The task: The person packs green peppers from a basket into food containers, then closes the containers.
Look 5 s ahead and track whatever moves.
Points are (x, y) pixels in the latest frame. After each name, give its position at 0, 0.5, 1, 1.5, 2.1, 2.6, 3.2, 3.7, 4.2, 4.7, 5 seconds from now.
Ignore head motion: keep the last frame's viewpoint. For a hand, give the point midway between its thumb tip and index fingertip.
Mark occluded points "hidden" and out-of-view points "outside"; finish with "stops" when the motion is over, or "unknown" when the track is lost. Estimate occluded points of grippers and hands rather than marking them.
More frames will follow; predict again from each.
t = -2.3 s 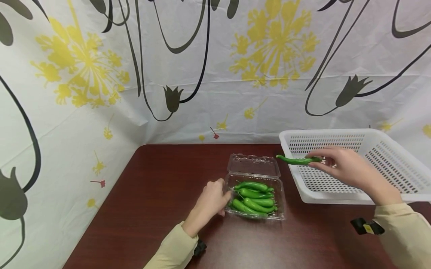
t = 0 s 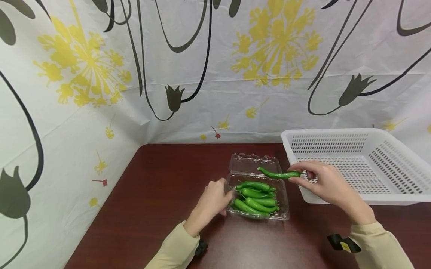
green pepper: (278, 176) (275, 178) (271, 182) (266, 188) (260, 194) (256, 198) (253, 204) (252, 208) stops
right hand: (294, 178) (290, 180) (286, 184) (279, 188) (273, 194) (270, 197) (266, 203) (265, 207) (265, 209) stops

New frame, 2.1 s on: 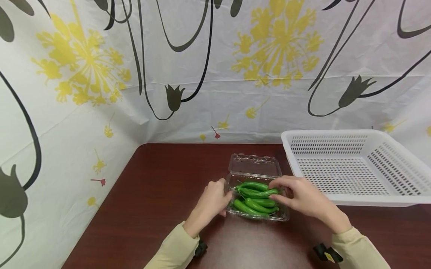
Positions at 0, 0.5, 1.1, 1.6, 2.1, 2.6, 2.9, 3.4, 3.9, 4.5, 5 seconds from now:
green pepper: (259, 194) (256, 199) (253, 204) (251, 209) stops
left hand: (233, 192) (234, 193) (234, 193) (234, 193) (233, 194) (232, 193) (230, 192) (226, 188) (228, 190) (228, 189) (225, 184)
right hand: (273, 194) (269, 197) (266, 204) (265, 207) (265, 210) (264, 212) (263, 211) (263, 212) (263, 210) (267, 201) (267, 190)

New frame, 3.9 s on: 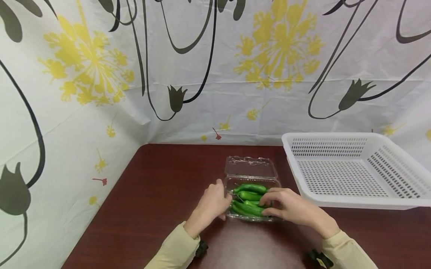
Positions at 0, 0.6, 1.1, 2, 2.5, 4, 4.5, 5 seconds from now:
left hand: (229, 191) (229, 190) (226, 185) (225, 178) (225, 174) (230, 173) stops
right hand: (264, 211) (268, 202) (268, 191) (272, 171) (274, 167) (282, 171) (280, 175) (279, 174)

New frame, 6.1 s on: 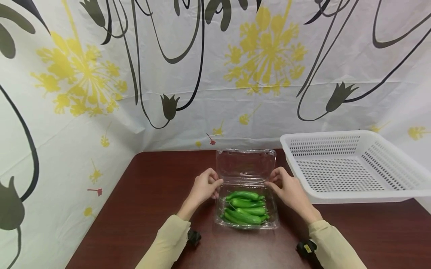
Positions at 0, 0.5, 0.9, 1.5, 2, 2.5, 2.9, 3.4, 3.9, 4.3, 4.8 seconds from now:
clear plastic clamshell container: (246, 197) (246, 199) (244, 200) (243, 206) stops
left hand: (224, 181) (223, 182) (221, 185) (216, 186) (217, 187) (218, 189) (218, 191) (217, 193) (217, 199) (217, 204) (217, 210)
right hand: (273, 181) (273, 184) (273, 185) (274, 191) (273, 194) (275, 194) (273, 195) (275, 199) (275, 203) (276, 207) (277, 211)

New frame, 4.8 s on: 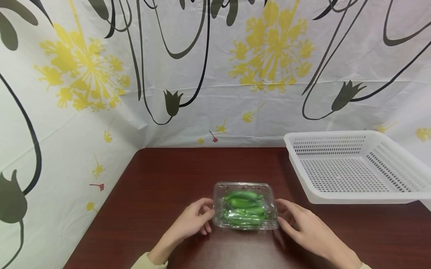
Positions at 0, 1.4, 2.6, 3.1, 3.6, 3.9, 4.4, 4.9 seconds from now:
left hand: (219, 208) (223, 222) stops
right hand: (280, 210) (278, 227) stops

